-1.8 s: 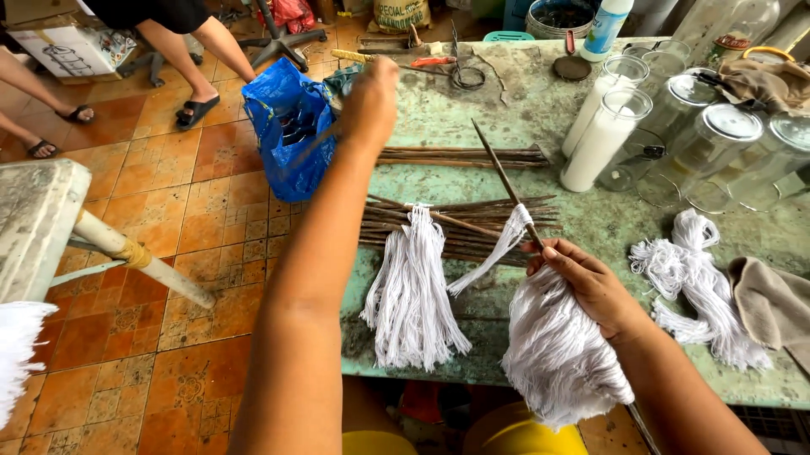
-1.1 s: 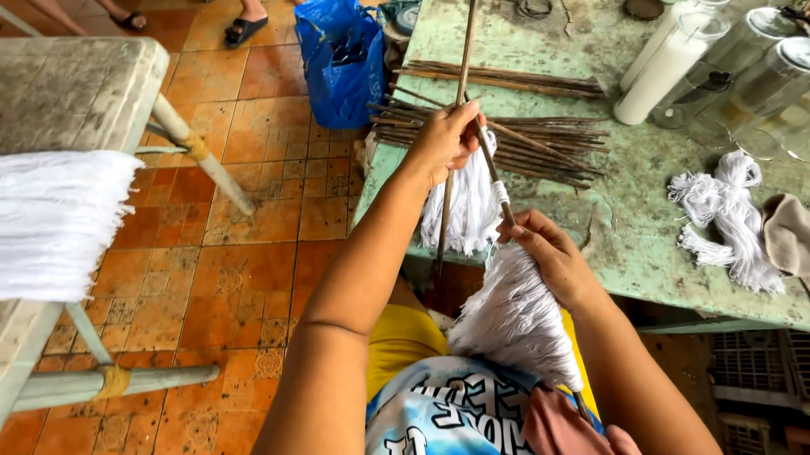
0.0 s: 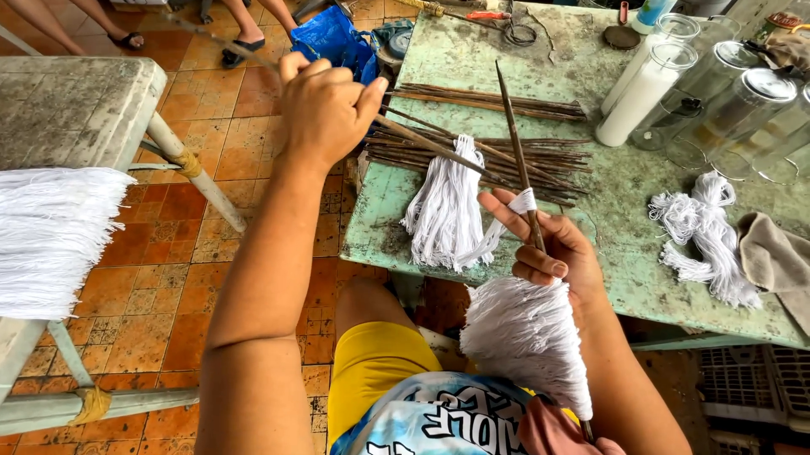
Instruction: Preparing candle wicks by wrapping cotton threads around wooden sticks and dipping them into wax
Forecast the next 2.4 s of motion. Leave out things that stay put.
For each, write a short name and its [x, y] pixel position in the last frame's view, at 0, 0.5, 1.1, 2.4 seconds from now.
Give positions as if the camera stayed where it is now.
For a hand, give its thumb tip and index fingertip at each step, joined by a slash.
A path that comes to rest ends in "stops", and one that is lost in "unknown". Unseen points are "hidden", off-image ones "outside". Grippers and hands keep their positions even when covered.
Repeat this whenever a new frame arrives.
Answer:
pointed wooden stick loaded with white threads: [542, 303] [544, 308] [565, 317] [686, 308]
thin wooden stick: [339, 101] [383, 109] [498, 220] [460, 132]
small bundle of white threads: [504, 224] [505, 218] [539, 228] [431, 198]
left hand: [383, 79]/[357, 108] [419, 87]/[391, 109] [459, 223]/[470, 219] [433, 129]/[436, 133]
right hand: [542, 217]/[500, 196] [535, 211]/[487, 202] [614, 210]/[537, 194] [690, 209]/[681, 176]

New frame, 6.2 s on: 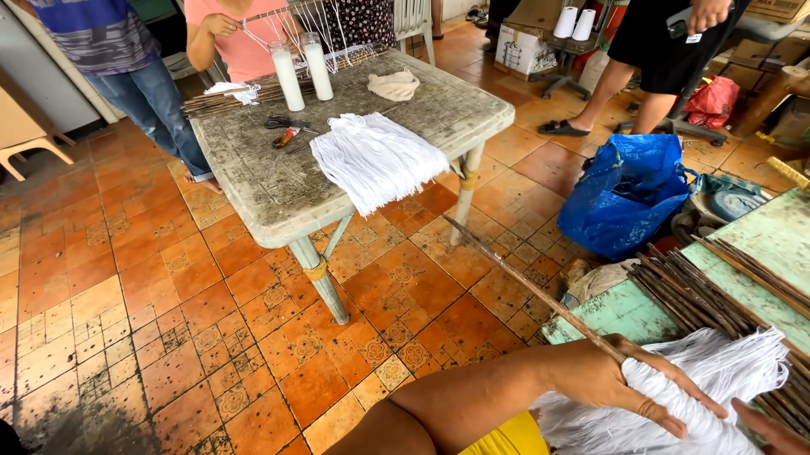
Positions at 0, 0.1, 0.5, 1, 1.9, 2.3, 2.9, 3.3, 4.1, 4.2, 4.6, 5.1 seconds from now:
pointed wooden stick loaded with white threads: [658, 389] [660, 390] [699, 408] [718, 411] [691, 423] [717, 404] [769, 435] [787, 433] outside outside outside outside
left hand: [674, 434]/[720, 411] [679, 434]/[724, 409] [706, 445]/[743, 409] [717, 451]/[741, 433] [693, 333]/[725, 361] [710, 310]/[739, 341] [774, 325]/[803, 352] [763, 410]/[768, 394] [758, 378]/[760, 375] [760, 365]/[761, 365] [765, 355]/[770, 360] [778, 389]/[775, 387]

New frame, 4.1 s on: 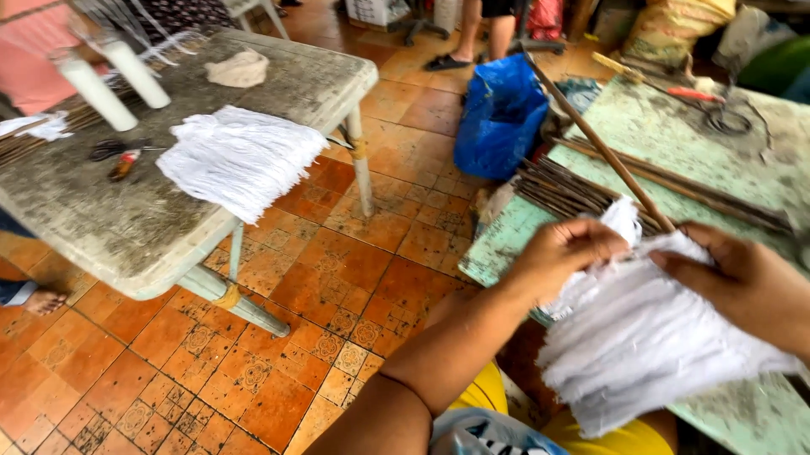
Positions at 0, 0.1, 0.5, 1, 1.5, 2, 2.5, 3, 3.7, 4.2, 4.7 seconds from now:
pointed wooden stick loaded with white threads: [664, 284] [670, 281] [680, 282] [693, 297] [695, 301] [694, 301] [687, 295] stops
left hand: [618, 250]/[620, 248] [617, 240]/[618, 239] [618, 230]/[623, 233] [633, 255]/[631, 253] [635, 260]/[635, 261] [634, 267]/[634, 259] [620, 247]/[621, 250] [597, 217]/[602, 219] [630, 265]/[630, 259] [628, 264]/[633, 263] [633, 250]/[631, 247]
right hand: [663, 261]/[658, 260] [662, 259]/[655, 258] [659, 260]/[639, 242] [664, 270]/[640, 240] [663, 271]/[641, 253] [658, 273]/[642, 260] [653, 268]/[633, 252] [651, 274]/[642, 259] [664, 269]/[643, 243] [660, 270]/[634, 248] [664, 275]/[643, 260]

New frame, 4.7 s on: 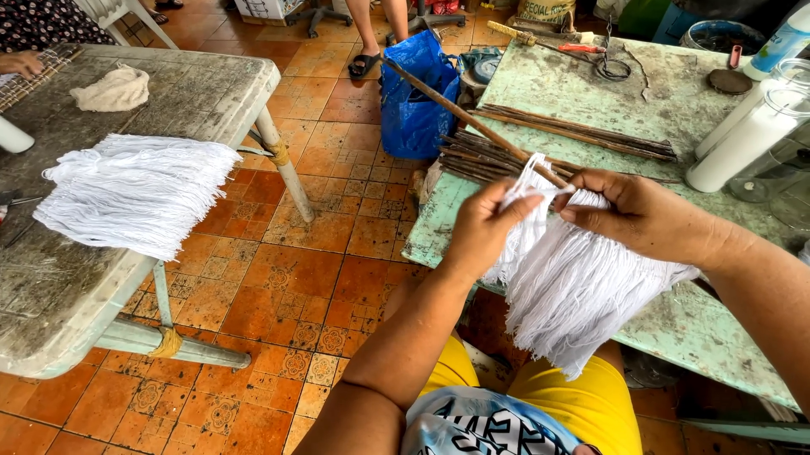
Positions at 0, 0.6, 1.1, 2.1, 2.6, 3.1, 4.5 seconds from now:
pointed wooden stick loaded with white threads: [589, 234] [598, 236] stops
left hand: [537, 202]/[535, 200] [551, 217]/[552, 216] [541, 204]/[547, 204] [566, 226]/[562, 220] [546, 202]/[550, 207] [550, 204]/[556, 206] [572, 228]/[570, 220]
right hand: [566, 219]/[548, 210] [580, 218]/[564, 205] [575, 220]/[559, 208] [577, 215]/[557, 203] [582, 222]/[560, 201] [579, 222]/[563, 217] [586, 219]/[576, 208]

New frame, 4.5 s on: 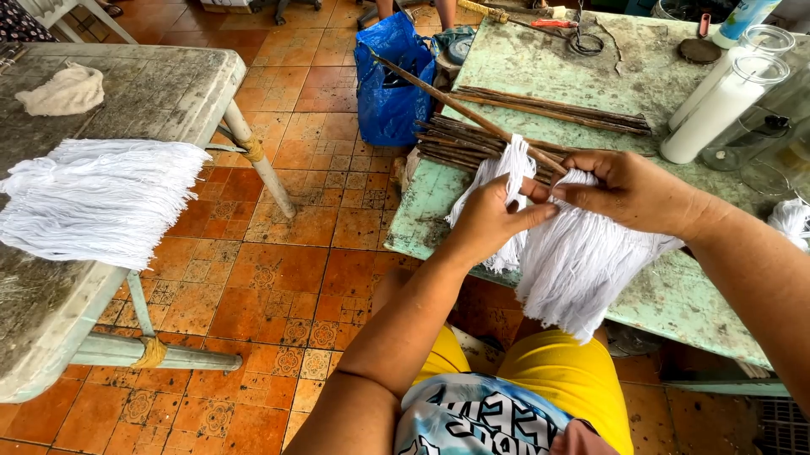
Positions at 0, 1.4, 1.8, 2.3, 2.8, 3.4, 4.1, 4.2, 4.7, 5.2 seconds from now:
pointed wooden stick loaded with white threads: [578, 215] [568, 209] [534, 207] [494, 212] [505, 208] [560, 217] [563, 176] [553, 158] [524, 85] [511, 46]
left hand: [550, 209]/[547, 201] [496, 181]/[504, 166] [480, 184]/[484, 187] [470, 206]/[470, 203] [462, 189]/[469, 183] [520, 210]/[520, 190] [489, 144]/[502, 152] [482, 133]/[495, 146] [447, 92]/[459, 102] [400, 185]/[413, 194]
right hand: [563, 199]/[553, 188] [548, 191]/[531, 187] [525, 195]/[518, 180] [489, 195]/[472, 174] [499, 195]/[486, 190] [543, 200]/[534, 192] [553, 167]/[547, 172] [549, 161]/[549, 167] [529, 92]/[514, 104] [508, 18]/[482, 36]

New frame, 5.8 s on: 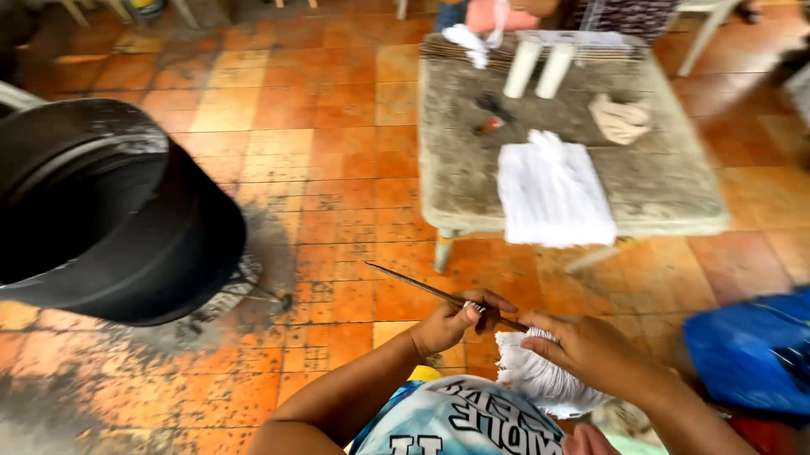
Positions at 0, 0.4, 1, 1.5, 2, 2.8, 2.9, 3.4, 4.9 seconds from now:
pointed wooden stick loaded with white threads: [532, 351] [404, 276] [311, 191] [271, 62] [297, 18] [395, 25] [395, 25] [370, 12] outside
left hand: [476, 310]/[512, 309] [345, 244]/[375, 260] [257, 182]/[285, 186] [236, 89]/[246, 97] outside outside/[407, 0] outside/[406, 6] outside/[375, 3] outside
right hand: [524, 347]/[517, 322] [408, 270]/[400, 228] [348, 170]/[322, 164] [299, 56]/[294, 51] [319, 37]/[327, 33] [386, 54]/[407, 53] [381, 56]/[406, 57] [339, 24]/[350, 28] outside

